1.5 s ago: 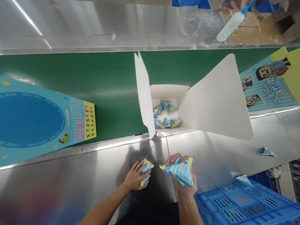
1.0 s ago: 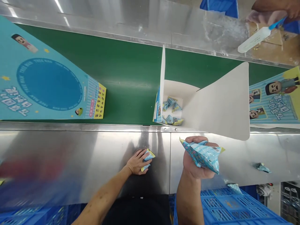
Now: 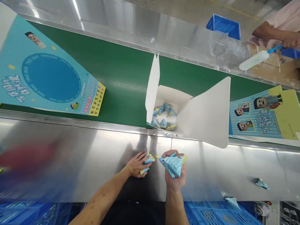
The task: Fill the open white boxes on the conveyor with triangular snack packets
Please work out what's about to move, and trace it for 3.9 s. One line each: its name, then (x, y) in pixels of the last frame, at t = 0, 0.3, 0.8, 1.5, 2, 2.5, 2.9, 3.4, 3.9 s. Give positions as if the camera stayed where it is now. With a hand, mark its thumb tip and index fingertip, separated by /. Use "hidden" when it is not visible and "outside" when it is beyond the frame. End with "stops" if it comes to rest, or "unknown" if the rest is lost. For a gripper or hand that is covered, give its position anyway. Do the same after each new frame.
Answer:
bunch of blue triangular snack packets: (173, 164) (182, 166) (201, 150) hidden hidden hidden hidden hidden hidden
blue triangular snack packet: (149, 159) (154, 160) (167, 163) (197, 171) (219, 181) (211, 152) (214, 157) (243, 179) (260, 177)
blue triangular snack packet: (144, 171) (150, 171) (162, 174) (187, 181) (212, 192) (212, 175) (198, 172) (219, 165) (240, 174)
left hand: (145, 174)/(151, 164) (151, 174)/(156, 165) (164, 178)/(169, 168) (188, 182)/(193, 174) (208, 190)/(215, 187) (212, 180)/(212, 174) (201, 177)/(197, 170) (222, 171)/(219, 164) (240, 175)/(238, 169)
right hand: (182, 164)/(173, 161) (191, 164)/(182, 160) (214, 151)/(204, 140) (204, 182)/(198, 168) (219, 187)/(214, 178) (224, 175)/(224, 166) (220, 161)/(216, 158) (246, 181)/(244, 176) (265, 178)/(263, 172)

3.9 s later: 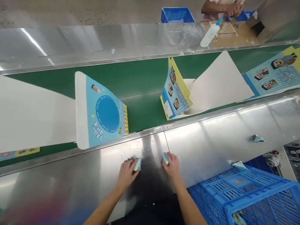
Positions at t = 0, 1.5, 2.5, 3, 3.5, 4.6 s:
left hand: (136, 167)/(137, 160) (169, 133)/(168, 127) (209, 144)/(204, 137) outside outside outside

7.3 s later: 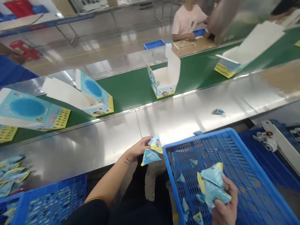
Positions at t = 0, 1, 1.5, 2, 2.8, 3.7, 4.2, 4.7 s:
blue triangular snack packet: (150, 157) (122, 129) (139, 111) (163, 105) (168, 102) (171, 88) hidden hidden
blue triangular snack packet: hidden (143, 126) (158, 113) (164, 106) (168, 103) (171, 89) hidden hidden
blue triangular snack packet: (156, 144) (164, 112) stops
blue triangular snack packet: hidden (154, 135) (154, 135) (154, 135) (154, 135) (154, 135) (154, 135) (168, 102)
left hand: (156, 149)/(155, 145) (123, 123)/(124, 126) (138, 109)/(138, 111) (159, 104)/(158, 104) (156, 103)/(153, 103) (157, 103)/(156, 103) stops
right hand: (210, 189)/(215, 175) (139, 125)/(143, 122) (157, 111)/(159, 111) (163, 105)/(163, 105) (168, 103)/(168, 102) (170, 89)/(171, 87) (171, 100)/(170, 99) (168, 109)/(167, 108)

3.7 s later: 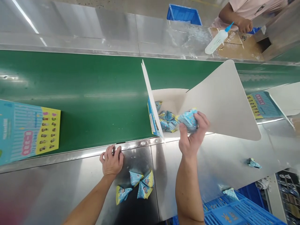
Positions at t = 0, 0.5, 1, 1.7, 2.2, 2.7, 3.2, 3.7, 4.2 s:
blue triangular snack packet: (123, 194) (123, 194) (123, 194) (123, 194) (123, 194) (123, 194) (123, 194) (168, 179) (186, 173)
blue triangular snack packet: (135, 178) (135, 178) (135, 178) (135, 178) (135, 178) (135, 178) (181, 159) (176, 159) (176, 159)
blue triangular snack packet: (143, 191) (143, 191) (143, 191) (143, 191) (184, 175) (203, 171) stops
blue triangular snack packet: (149, 179) (149, 179) (159, 177) (193, 160) (203, 158) stops
left hand: (120, 152)/(120, 147) (126, 152)/(126, 146) (130, 151)/(129, 145) (136, 150)/(135, 145) (140, 150)/(139, 144) (144, 149)/(142, 143) (148, 148)/(146, 143) (152, 147)/(150, 142) (155, 147)/(153, 142)
right hand: (182, 123)/(192, 112) (173, 171)/(173, 165) (157, 180)/(157, 171) (189, 168)/(200, 164) (182, 180)/(184, 177) (166, 181)/(168, 171) (178, 160)/(178, 156) (159, 195)/(161, 180) (174, 184)/(175, 177)

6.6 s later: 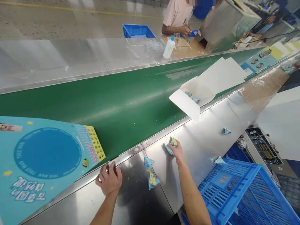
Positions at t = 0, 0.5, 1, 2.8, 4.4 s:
blue triangular snack packet: (169, 149) (176, 153) (177, 152) (182, 150) (180, 100)
blue triangular snack packet: (174, 142) (183, 151) (183, 149) (187, 148) (189, 94)
left hand: (116, 167)/(114, 163) (118, 165)/(115, 160) (117, 163)/(114, 159) (123, 162)/(120, 157) (127, 155)/(125, 152)
right hand: (168, 143)/(174, 139) (176, 151)/(185, 148) (174, 150)/(183, 146) (179, 149)/(186, 145) (190, 104)/(202, 95)

